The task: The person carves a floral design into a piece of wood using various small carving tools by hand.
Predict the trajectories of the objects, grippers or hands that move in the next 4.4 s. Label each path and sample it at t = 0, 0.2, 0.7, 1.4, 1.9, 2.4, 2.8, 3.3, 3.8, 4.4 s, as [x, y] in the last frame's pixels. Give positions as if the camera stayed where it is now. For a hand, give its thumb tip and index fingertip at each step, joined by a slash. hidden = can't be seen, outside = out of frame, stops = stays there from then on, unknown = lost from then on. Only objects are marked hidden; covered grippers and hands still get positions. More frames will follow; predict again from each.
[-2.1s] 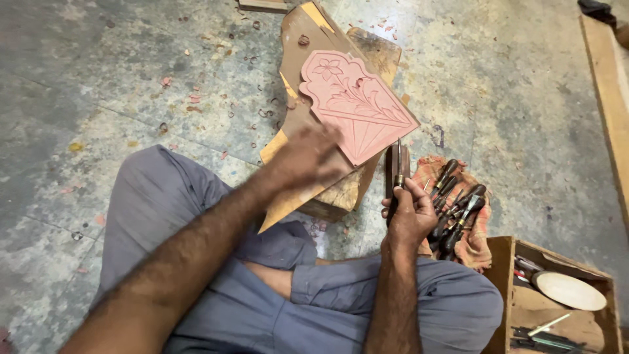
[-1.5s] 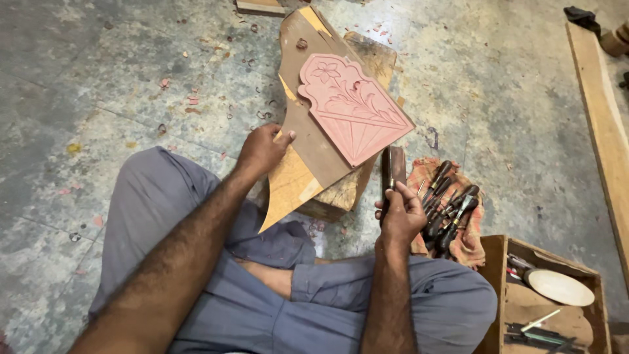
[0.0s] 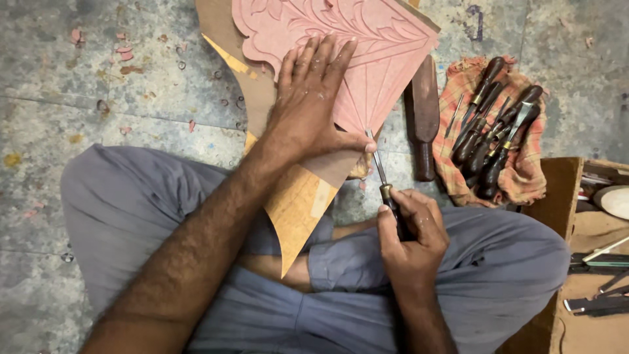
carving chisel with dark handle: [386, 192] [385, 191] [383, 191] [380, 190] [377, 174] [387, 183] [382, 180] [384, 177] [377, 162] [371, 146]
left hand: [371, 156]/[349, 41] [370, 154]/[348, 41] [368, 158]/[347, 42] [364, 156]/[340, 47] [358, 135]/[342, 44] [339, 64]/[344, 28] [372, 151]/[344, 37] [363, 148]/[349, 44] [364, 130]/[353, 47] [360, 114]/[352, 48]
right hand: [385, 208]/[393, 192] [383, 210]/[391, 193] [381, 209]/[390, 192] [378, 208]/[385, 192] [377, 191]/[383, 173] [386, 199]/[394, 183] [382, 198]/[389, 182] [385, 195]/[390, 178] [379, 179]/[385, 162] [371, 159]/[377, 144]

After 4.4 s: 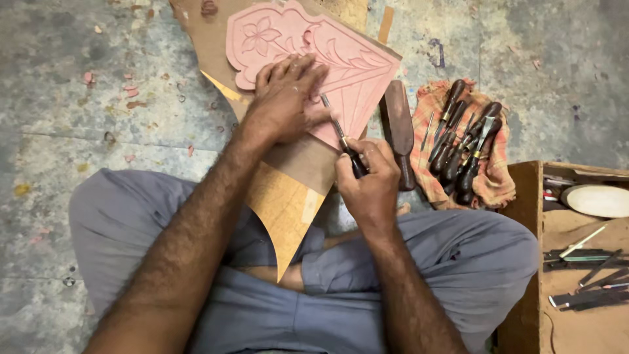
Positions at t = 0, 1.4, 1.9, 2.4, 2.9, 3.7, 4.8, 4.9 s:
carving chisel with dark handle: [345, 143] [354, 151] [349, 137] [355, 159] [353, 151] [348, 138] [363, 167] [362, 167]
left hand: [335, 120]/[324, 67] [334, 121]/[323, 46] [331, 120]/[322, 45] [341, 124]/[317, 38] [336, 128]/[322, 44] [333, 122]/[321, 41] [347, 145]/[331, 45] [347, 143]/[330, 45]
right hand: [346, 154]/[350, 140] [355, 168]/[359, 150] [352, 151]/[356, 136] [356, 173]/[361, 157] [354, 167]/[357, 151] [353, 149]/[355, 136] [364, 181]/[367, 165] [364, 180]/[367, 164]

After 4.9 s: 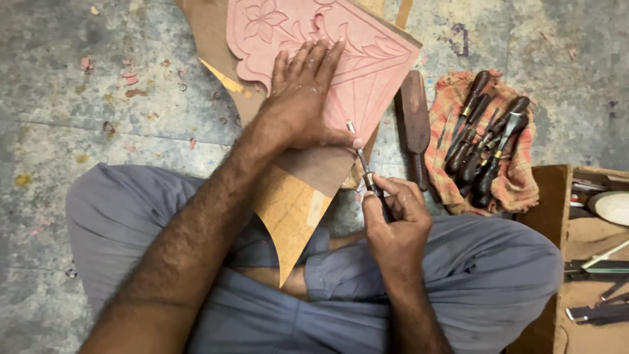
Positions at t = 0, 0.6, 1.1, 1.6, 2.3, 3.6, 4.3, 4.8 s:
carving chisel with dark handle: [369, 179] [363, 155] [357, 147] [368, 172] [360, 147] [378, 149] [382, 188] [375, 182]
left hand: [354, 149]/[339, 38] [344, 125]/[333, 35] [343, 115]/[329, 32] [318, 68]/[327, 17] [351, 124]/[332, 27] [344, 119]/[326, 25] [362, 158]/[343, 40] [360, 151]/[340, 38]
right hand: [370, 193]/[374, 176] [365, 169]/[369, 150] [360, 160]/[362, 144] [372, 188]/[377, 171] [363, 163]/[367, 144] [383, 163]/[385, 148] [383, 205]/[388, 188] [376, 197]/[379, 180]

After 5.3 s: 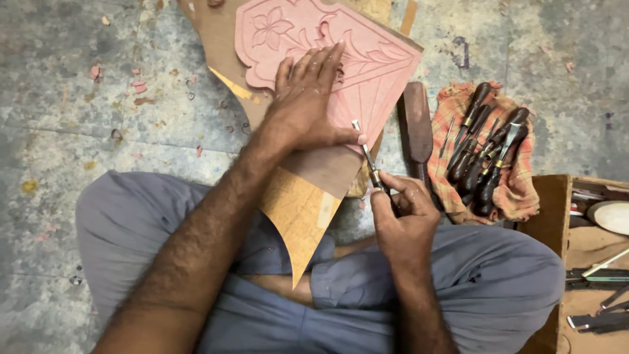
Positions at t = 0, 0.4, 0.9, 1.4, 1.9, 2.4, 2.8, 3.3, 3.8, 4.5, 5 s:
carving chisel with dark handle: [375, 177] [369, 160] [362, 144] [375, 169] [376, 172] [371, 165] [365, 152] [366, 145] [383, 160] [372, 153] [366, 147]
left hand: [357, 145]/[337, 43] [354, 128]/[336, 38] [350, 114]/[331, 36] [353, 106]/[333, 22] [357, 142]/[339, 41] [353, 137]/[334, 39] [351, 123]/[336, 39] [352, 126]/[333, 37] [331, 87]/[325, 23] [356, 128]/[333, 33] [351, 121]/[332, 34]
right hand: [379, 191]/[383, 172] [373, 176]/[376, 159] [367, 157]/[369, 143] [378, 184]/[381, 167] [378, 188]/[381, 169] [375, 178]/[378, 162] [369, 165]/[373, 148] [372, 158]/[373, 142] [392, 173]/[391, 157] [378, 166]/[377, 150] [373, 157]/[372, 144]

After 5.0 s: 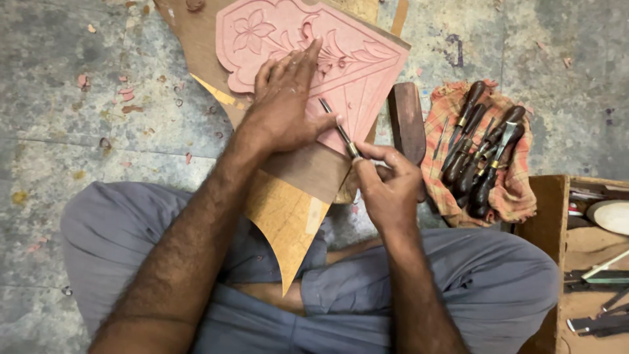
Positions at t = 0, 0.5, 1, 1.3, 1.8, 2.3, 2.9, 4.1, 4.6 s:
carving chisel with dark handle: [353, 149] [358, 144] [379, 150] [356, 155] [351, 151] [345, 152] [344, 150] [428, 154] [420, 154]
pink carved floral panel: [313, 65] [312, 66] [310, 63] [311, 63] [310, 65] [310, 68] [311, 68] [300, 76] [299, 70]
left hand: [337, 124]/[314, 37] [336, 117]/[310, 34] [285, 76]/[295, 18] [339, 124]/[300, 29] [338, 121]/[295, 32] [332, 122]/[294, 33] [331, 118]/[295, 29] [364, 192]/[382, 164] [377, 205]/[357, 133]
right hand: [360, 160]/[359, 146] [366, 152]/[364, 136] [384, 161]/[386, 146] [362, 168]/[363, 150] [358, 161]/[357, 148] [353, 165]/[352, 149] [351, 160]/[351, 144] [433, 166]/[439, 149] [425, 167]/[429, 150]

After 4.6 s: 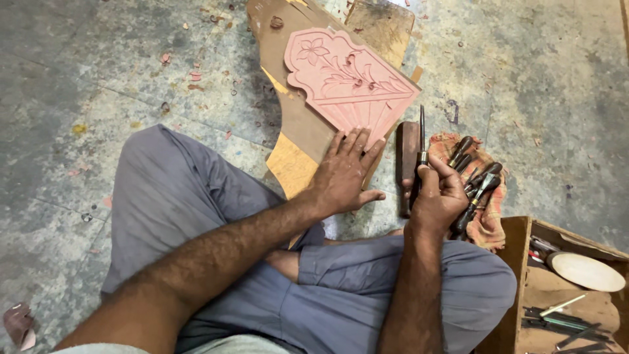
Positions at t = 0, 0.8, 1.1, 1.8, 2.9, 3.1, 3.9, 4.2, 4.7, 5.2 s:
carving chisel with dark handle: [423, 158] [413, 164] [413, 165] [440, 176] [361, 196] [361, 197] [362, 189] [362, 188] [364, 188] [364, 170]
pink carved floral panel: [350, 87] [349, 89] [344, 94] [330, 96] [353, 99] stops
brown and yellow pointed backing board: [313, 112] [313, 112] [307, 118] [298, 133] stops
left hand: [384, 197]/[380, 137] [298, 150]/[275, 116] [290, 158]/[278, 134] [394, 190]/[396, 181] [360, 177]/[354, 106] [360, 177]/[353, 108] [363, 170]/[353, 109] [361, 166]/[351, 109] [363, 169]/[350, 109] [364, 149]/[352, 109]
right hand: [425, 167]/[429, 157] [416, 172]/[420, 163] [417, 173]/[421, 164] [440, 185]/[448, 176] [356, 209]/[366, 196] [356, 210]/[366, 196] [357, 201]/[365, 189] [357, 198]/[366, 187] [361, 200]/[368, 188] [360, 181]/[368, 170]

